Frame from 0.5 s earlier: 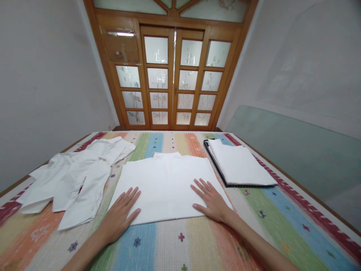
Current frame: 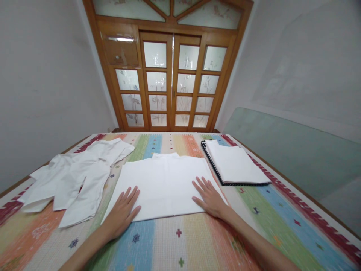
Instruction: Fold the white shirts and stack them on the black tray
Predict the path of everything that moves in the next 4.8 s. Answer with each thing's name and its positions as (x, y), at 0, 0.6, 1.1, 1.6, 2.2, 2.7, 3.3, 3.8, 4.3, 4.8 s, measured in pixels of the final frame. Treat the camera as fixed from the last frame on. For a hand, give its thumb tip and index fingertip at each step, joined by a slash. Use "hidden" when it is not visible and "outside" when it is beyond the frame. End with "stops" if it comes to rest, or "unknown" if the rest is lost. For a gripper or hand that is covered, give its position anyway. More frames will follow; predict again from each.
left hand: (139, 209)/(141, 190) (159, 198)/(162, 184) (170, 207)/(171, 185) (158, 204)/(161, 185) (152, 183)/(148, 174) (163, 171)/(163, 164) (148, 168)/(145, 161) (140, 169)/(136, 163) stops
right hand: (193, 199)/(192, 182) (167, 211)/(166, 185) (174, 223)/(169, 190) (186, 201)/(180, 187) (181, 183)/(184, 172) (165, 174)/(165, 165) (179, 167)/(179, 160) (188, 167)/(191, 160) (191, 171)/(195, 163) (190, 193)/(187, 180)

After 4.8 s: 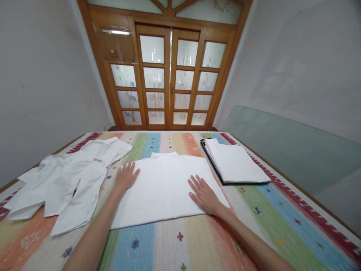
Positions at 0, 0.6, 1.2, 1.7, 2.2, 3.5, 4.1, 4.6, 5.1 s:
white collared shirt: (165, 186) (165, 186) (165, 186) (165, 186) (165, 186) (170, 192) stops
left hand: (138, 170)/(133, 163) (144, 183)/(139, 173) (166, 207)/(161, 189) (176, 207)/(175, 190) (174, 211)/(174, 193) (142, 179)/(142, 173) (160, 182)/(160, 172) (150, 184)/(146, 171) (142, 176)/(131, 167)
right hand: (190, 194)/(188, 181) (165, 198)/(160, 186) (150, 183)/(144, 176) (147, 171)/(145, 163) (153, 165)/(157, 152) (184, 170)/(184, 159) (179, 184)/(179, 172) (192, 184)/(194, 171) (203, 176)/(204, 168)

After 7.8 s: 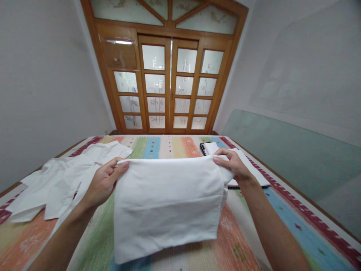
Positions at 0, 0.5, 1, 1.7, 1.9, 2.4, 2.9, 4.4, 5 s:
white collared shirt: (169, 205) (172, 199) (172, 197) (173, 200) (172, 201) (172, 201) (174, 187) stops
left hand: (128, 164)/(130, 165) (142, 175)/(140, 178) (147, 193)/(140, 186) (154, 218)/(153, 210) (154, 219)/(153, 211) (148, 224)/(152, 214) (166, 189)/(166, 176) (163, 179)/(159, 171) (168, 180)/(161, 169)
right hand: (213, 160)/(214, 159) (194, 169)/(197, 168) (200, 180)/(201, 175) (190, 164)/(195, 167) (191, 168)/(196, 168) (196, 169)/(198, 169) (183, 194)/(181, 183) (172, 183)/(172, 173) (183, 196)/(181, 182)

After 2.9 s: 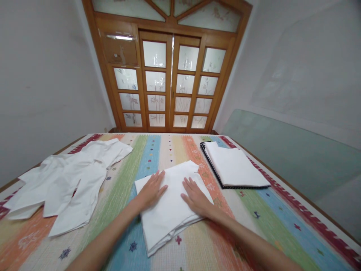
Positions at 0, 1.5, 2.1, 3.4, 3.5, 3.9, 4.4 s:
left hand: (166, 188)/(166, 175) (163, 178)/(159, 170) (168, 178)/(161, 167) (171, 167)/(172, 161) (171, 167)/(172, 161) (167, 165)/(167, 159) (179, 203)/(178, 185)
right hand: (183, 193)/(181, 182) (172, 182)/(172, 172) (183, 195)/(181, 181) (150, 250)/(141, 222) (150, 251)/(140, 224) (181, 192)/(183, 178) (183, 181)/(187, 171)

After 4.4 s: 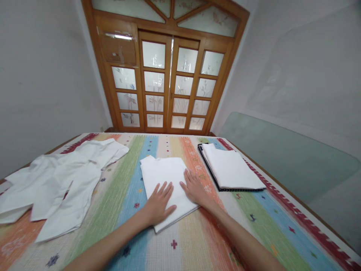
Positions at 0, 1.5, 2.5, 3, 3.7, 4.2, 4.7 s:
white collared shirt: (169, 188) (172, 191) (181, 191) (211, 173) (232, 163) stops
left hand: (175, 206)/(175, 187) (155, 190)/(152, 186) (162, 185)/(160, 177) (191, 169)/(187, 159) (215, 157)/(210, 149) (216, 160)/(211, 150) (215, 163)/(211, 155)

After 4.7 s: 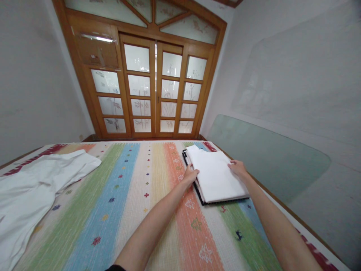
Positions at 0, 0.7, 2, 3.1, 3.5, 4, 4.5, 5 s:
white collared shirt: (216, 174) (216, 184) stops
white collared shirt: (31, 188) (31, 188) (31, 188) (21, 223) (41, 218) (55, 215) (80, 243) (105, 224)
left hand: (199, 171)/(195, 163) (216, 201)/(212, 184) (72, 198)/(67, 181) (143, 242)/(148, 241) (91, 213)/(95, 205) (32, 212)/(42, 212) (64, 241)/(70, 240) (78, 198)/(79, 185)
right hand: (227, 165)/(227, 163) (215, 170)/(216, 165) (193, 178)/(198, 168) (130, 213)/(130, 200) (134, 210)/(138, 201) (158, 181)/(159, 173) (203, 144)/(202, 141) (151, 188)/(154, 188)

